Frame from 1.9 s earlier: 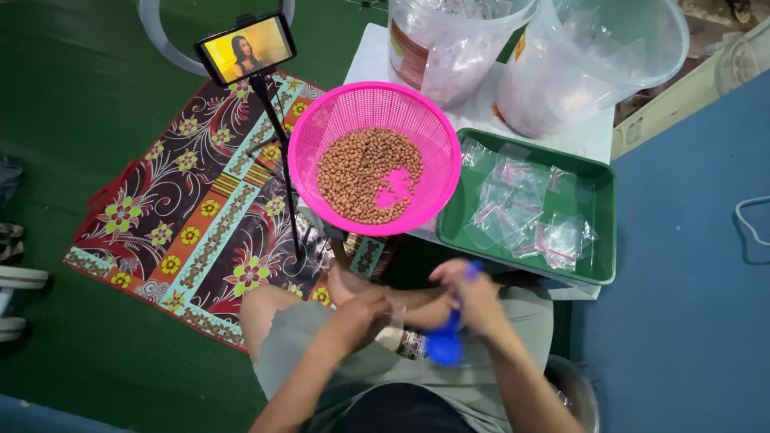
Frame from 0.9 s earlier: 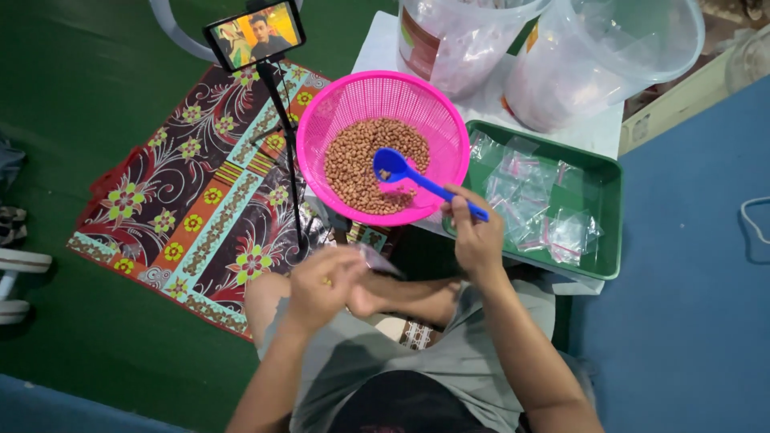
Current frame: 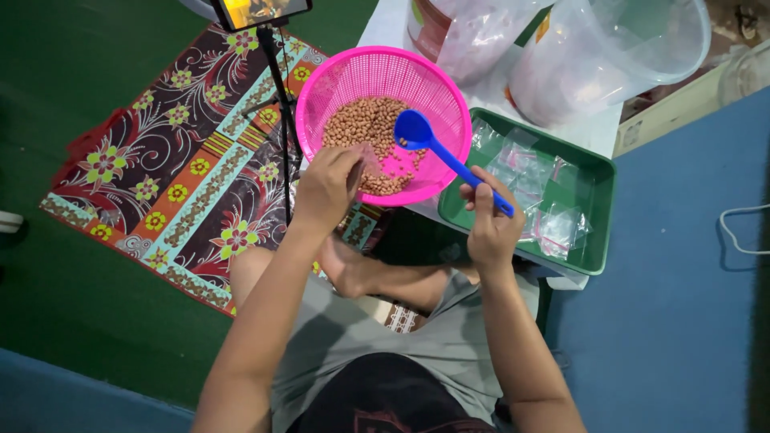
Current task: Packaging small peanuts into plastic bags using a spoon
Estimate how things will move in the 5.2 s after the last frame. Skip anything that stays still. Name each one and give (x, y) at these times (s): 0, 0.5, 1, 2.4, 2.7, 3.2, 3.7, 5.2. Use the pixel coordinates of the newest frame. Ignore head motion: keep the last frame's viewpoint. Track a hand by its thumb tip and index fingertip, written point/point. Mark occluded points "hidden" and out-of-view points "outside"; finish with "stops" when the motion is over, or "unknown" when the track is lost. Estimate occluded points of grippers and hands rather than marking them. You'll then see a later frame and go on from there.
blue plastic spoon: (449, 159) (408, 178) (492, 261) (430, 280) (453, 290) (591, 271) (705, 268) (543, 234)
small clear zip bag: (365, 160) (365, 162) (380, 189) (396, 278) (406, 275) (657, 200) hidden hidden
left hand: (363, 164)/(361, 161) (365, 169)/(355, 157) (381, 193)/(374, 187) (396, 286)/(375, 287) (396, 282)/(392, 274) (357, 299)/(364, 273) (354, 294)/(360, 269) (362, 302)/(370, 281)
right hand: (483, 182)/(474, 168) (430, 220)/(427, 201) (510, 253)/(502, 232) (406, 282)/(408, 283) (417, 276)/(418, 272) (699, 239)/(686, 221) outside (509, 196)/(512, 197)

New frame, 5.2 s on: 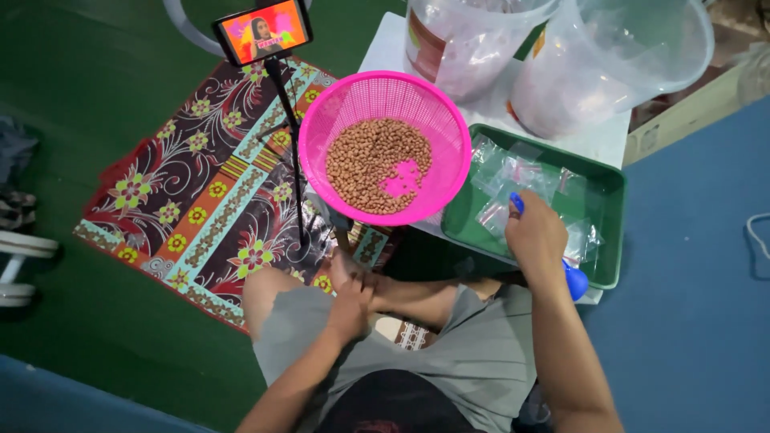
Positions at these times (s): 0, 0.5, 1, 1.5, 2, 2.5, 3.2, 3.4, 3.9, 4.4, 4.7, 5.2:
blue plastic spoon: (547, 247) (473, 325) (459, 336) (465, 341) (467, 340) (449, 321) (469, 335) (479, 324) (488, 204) (436, 211) (456, 193) (466, 192)
small clear zip bag: hidden (430, 297) (428, 300) (425, 301) (432, 299) (416, 308) (415, 316) (421, 325) (365, 248) (352, 218) (366, 198) (379, 196)
left hand: (372, 315)/(379, 295) (419, 298)/(422, 286) (418, 307)/(412, 300) (416, 309)/(409, 299) (417, 304)/(422, 295) (415, 307)/(414, 299) (412, 323)/(416, 317) (404, 341)/(419, 325) (354, 269)/(349, 259) (345, 234)/(338, 229) (365, 210)/(357, 206) (385, 205)/(377, 204)
right hand: (511, 208)/(514, 210) (440, 284)/(441, 276) (412, 318)/(422, 288) (438, 299)/(431, 289) (449, 291)/(447, 287) (414, 310)/(419, 301) (426, 325)/(434, 317) (433, 322)/(437, 318) (527, 217)/(516, 216) (456, 223)/(451, 217) (480, 211)/(478, 201) (488, 212)/(486, 201)

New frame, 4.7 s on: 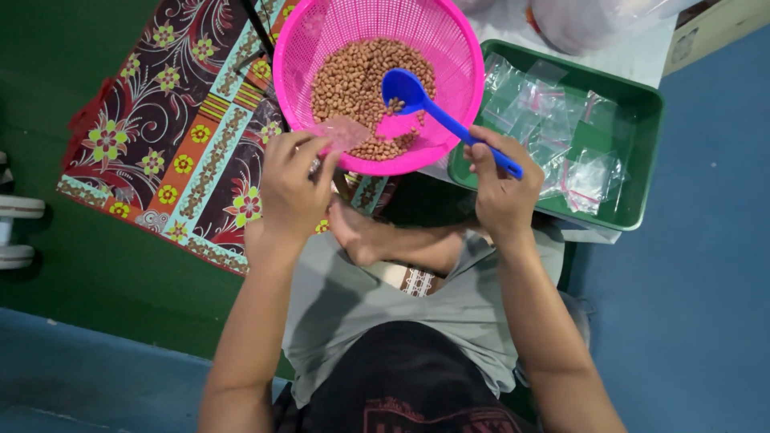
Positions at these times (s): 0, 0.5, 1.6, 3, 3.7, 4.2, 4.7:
blue plastic spoon: (448, 120) (459, 118) (469, 116) (449, 132) (447, 265) (460, 268) (464, 265)
small clear zip bag: (340, 133) (357, 130) (353, 132) (353, 126) (403, 262) stops
left hand: (341, 149)/(330, 144) (365, 140)/(356, 140) (355, 145)/(350, 139) (358, 138)/(347, 130) (395, 267)/(393, 261) (399, 261)/(393, 257) (403, 263)/(396, 267)
right hand: (476, 141)/(474, 128) (486, 142)/(484, 128) (502, 144)/(497, 130) (484, 222)/(477, 187) (412, 266)/(412, 259) (409, 263)/(409, 255) (413, 262)/(413, 261)

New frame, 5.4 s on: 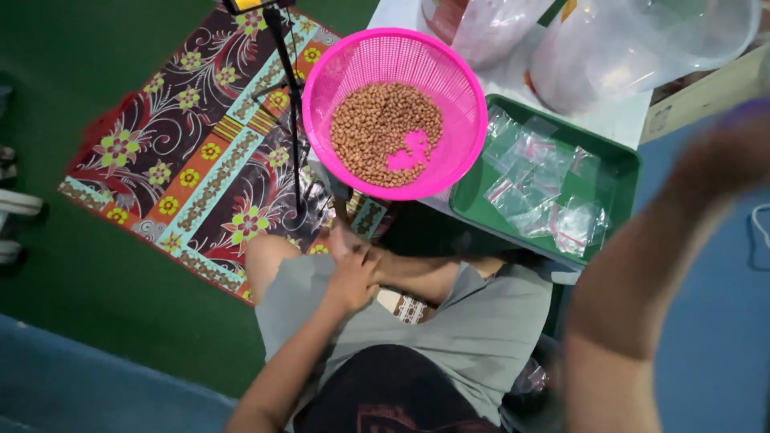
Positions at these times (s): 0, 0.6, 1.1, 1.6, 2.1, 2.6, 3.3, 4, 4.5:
blue plastic spoon: (740, 114) (562, 234) (558, 261) (483, 303) (463, 311) (497, 292) (454, 307) (458, 296) (464, 292)
small clear zip bag: hidden (499, 199) (506, 220) (424, 275) (420, 273) (423, 266) (414, 281) (415, 269) (412, 266)
left hand: (377, 286)/(380, 258) (378, 288)/(379, 252) (391, 284)/(383, 262) (420, 277)/(426, 270) (405, 267)/(415, 262) (397, 264)/(402, 259) (408, 281)/(409, 280) (409, 276)/(407, 273) (403, 284)/(407, 275)
right hand: (761, 101)/(742, 108) (502, 208)/(515, 200) (508, 228)/(506, 215) (430, 287)/(429, 268) (424, 293)/(429, 289) (446, 279)/(462, 253) (419, 281)/(420, 278) (414, 276)/(419, 271) (422, 277)/(428, 275)

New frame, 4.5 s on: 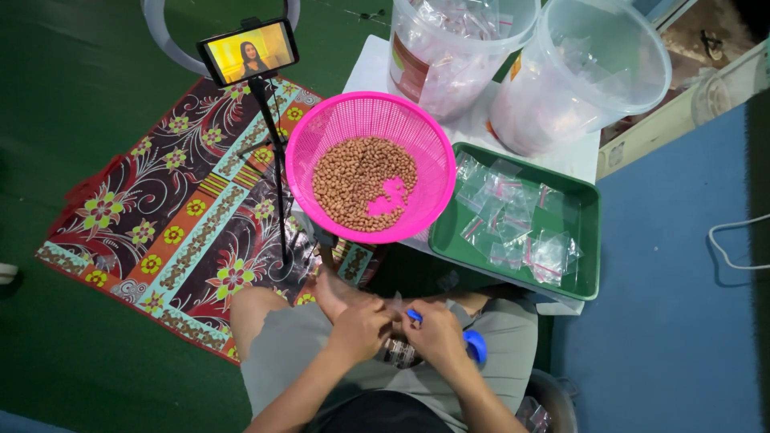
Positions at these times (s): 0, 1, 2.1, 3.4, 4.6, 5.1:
blue plastic spoon: (448, 332) (436, 202) (426, 175) (407, 205) (450, 324) (439, 309)
small clear zip bag: (397, 309) (366, 307) (353, 238) (362, 194) (398, 309) (405, 313)
left hand: (389, 328)/(393, 318) (372, 315)/(362, 310) (348, 247)/(345, 243) (363, 204)/(351, 195) (401, 318)/(399, 309) (405, 322)/(398, 309)
right hand: (407, 319)/(412, 318) (476, 195)/(456, 195) (456, 187)/(448, 179) (425, 246)/(422, 229) (404, 315)/(401, 310) (417, 318)/(417, 316)

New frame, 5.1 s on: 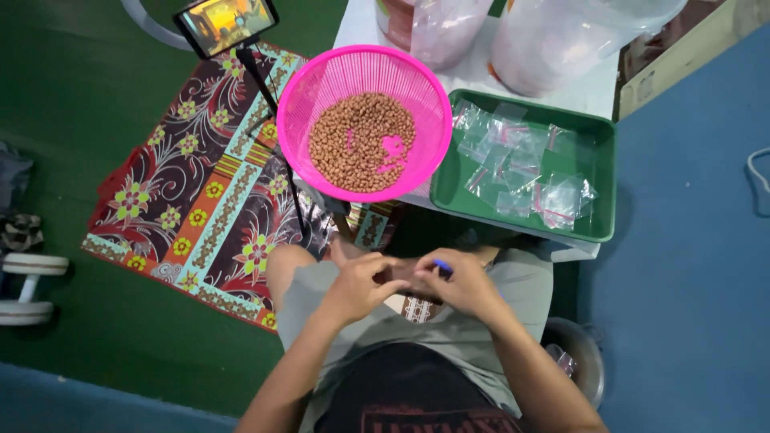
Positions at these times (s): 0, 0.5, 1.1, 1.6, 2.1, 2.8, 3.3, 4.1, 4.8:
blue plastic spoon: (443, 266) (762, 176) (539, 209) (539, 217) (536, 219) (450, 285) (447, 271) (437, 306) (453, 299)
small clear zip bag: hidden hidden hidden hidden (478, 190) (401, 265) (401, 272) (394, 266) (406, 274)
left hand: (406, 282)/(399, 270) (396, 290)/(399, 276) (389, 298)/(386, 291) (397, 297)/(389, 293) (400, 296)/(395, 292) (397, 282)/(392, 269) (386, 279)/(391, 263) (400, 294)/(396, 288) (400, 298)/(396, 294)
right hand: (421, 277)/(420, 275) outside (469, 193)/(481, 175) (482, 206)/(486, 198) (475, 198)/(478, 194) (400, 281)/(394, 269) (415, 275)/(414, 269) (397, 293)/(403, 280) (412, 290)/(417, 288)

